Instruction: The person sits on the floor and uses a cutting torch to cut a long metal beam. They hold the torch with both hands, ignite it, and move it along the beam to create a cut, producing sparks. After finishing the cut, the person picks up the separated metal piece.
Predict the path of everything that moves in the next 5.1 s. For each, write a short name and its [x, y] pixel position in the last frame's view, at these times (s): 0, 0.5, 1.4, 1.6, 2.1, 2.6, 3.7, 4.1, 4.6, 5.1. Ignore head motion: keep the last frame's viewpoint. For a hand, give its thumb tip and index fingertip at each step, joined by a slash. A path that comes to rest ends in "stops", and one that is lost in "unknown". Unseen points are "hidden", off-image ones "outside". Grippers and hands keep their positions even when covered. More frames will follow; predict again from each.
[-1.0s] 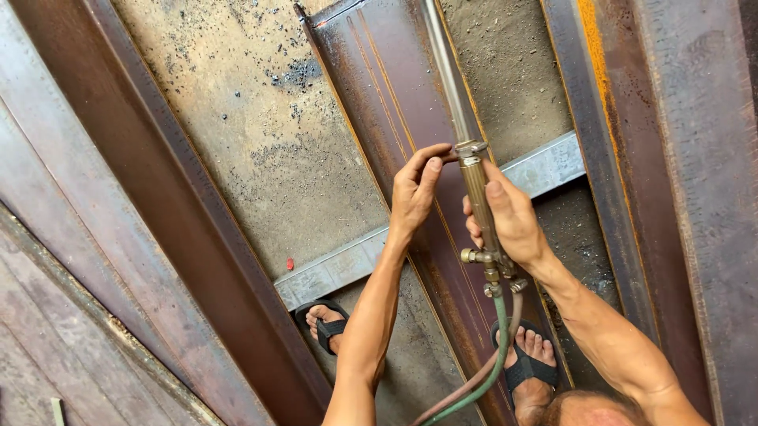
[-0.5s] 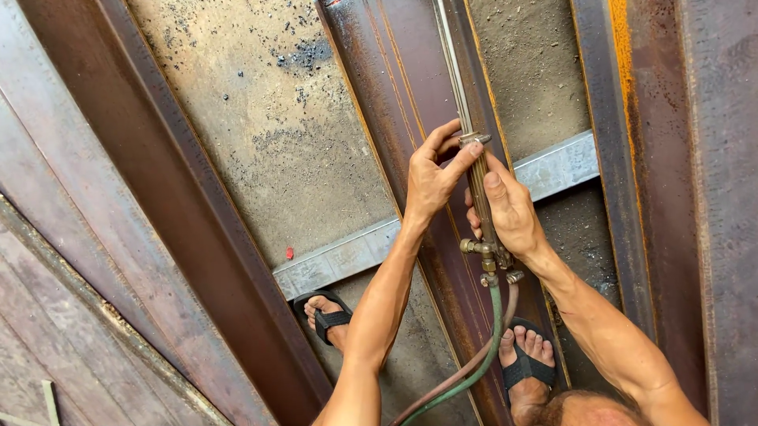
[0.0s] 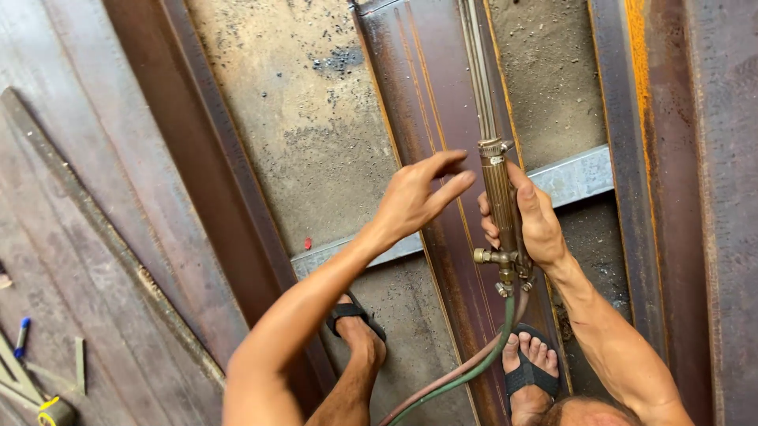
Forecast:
brass cutting torch with hoses: [495, 168] [505, 196] [576, 257] [599, 241] [592, 254] [630, 250] outside [744, 271] [718, 240] [661, 206]
short rusty metal bar: hidden outside outside outside outside hidden hidden outside [237, 11] outside
left hand: [469, 179]/[464, 154] [295, 332]/[300, 314] [226, 358]/[204, 365] outside [117, 415]/[125, 417] unknown
right hand: [524, 181]/[488, 157] [541, 213]/[492, 225] [599, 253]/[568, 245] [603, 224]/[583, 237] [644, 295]/[582, 244] [686, 310]/[621, 236] outside/[752, 287] outside outside/[718, 216] [707, 269]/[654, 195]

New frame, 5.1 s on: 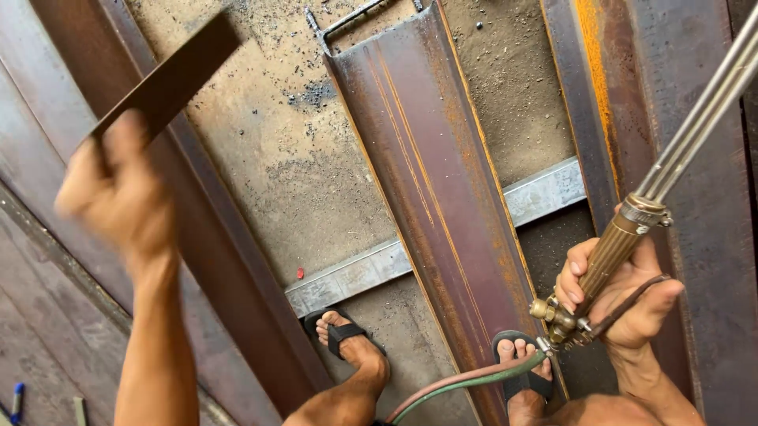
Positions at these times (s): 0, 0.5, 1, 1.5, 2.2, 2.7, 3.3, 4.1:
brass cutting torch with hoses: [630, 227] [557, 81] [337, 170] [334, 109] [374, 198] [496, 377] hidden hidden
short rusty metal bar: [169, 85] outside outside outside outside outside hidden hidden
left hand: [125, 118]/[143, 143] [80, 251]/[77, 246] [63, 183]/[45, 179] [69, 183]/[52, 182] [74, 186]/[53, 183] [76, 188]/[37, 191] unknown
right hand: [674, 286]/[623, 215] [705, 165]/[542, 89] [259, 280]/[378, 179] [252, 136]/[368, 138] [314, 270]/[388, 230] outside/[479, 408] unknown

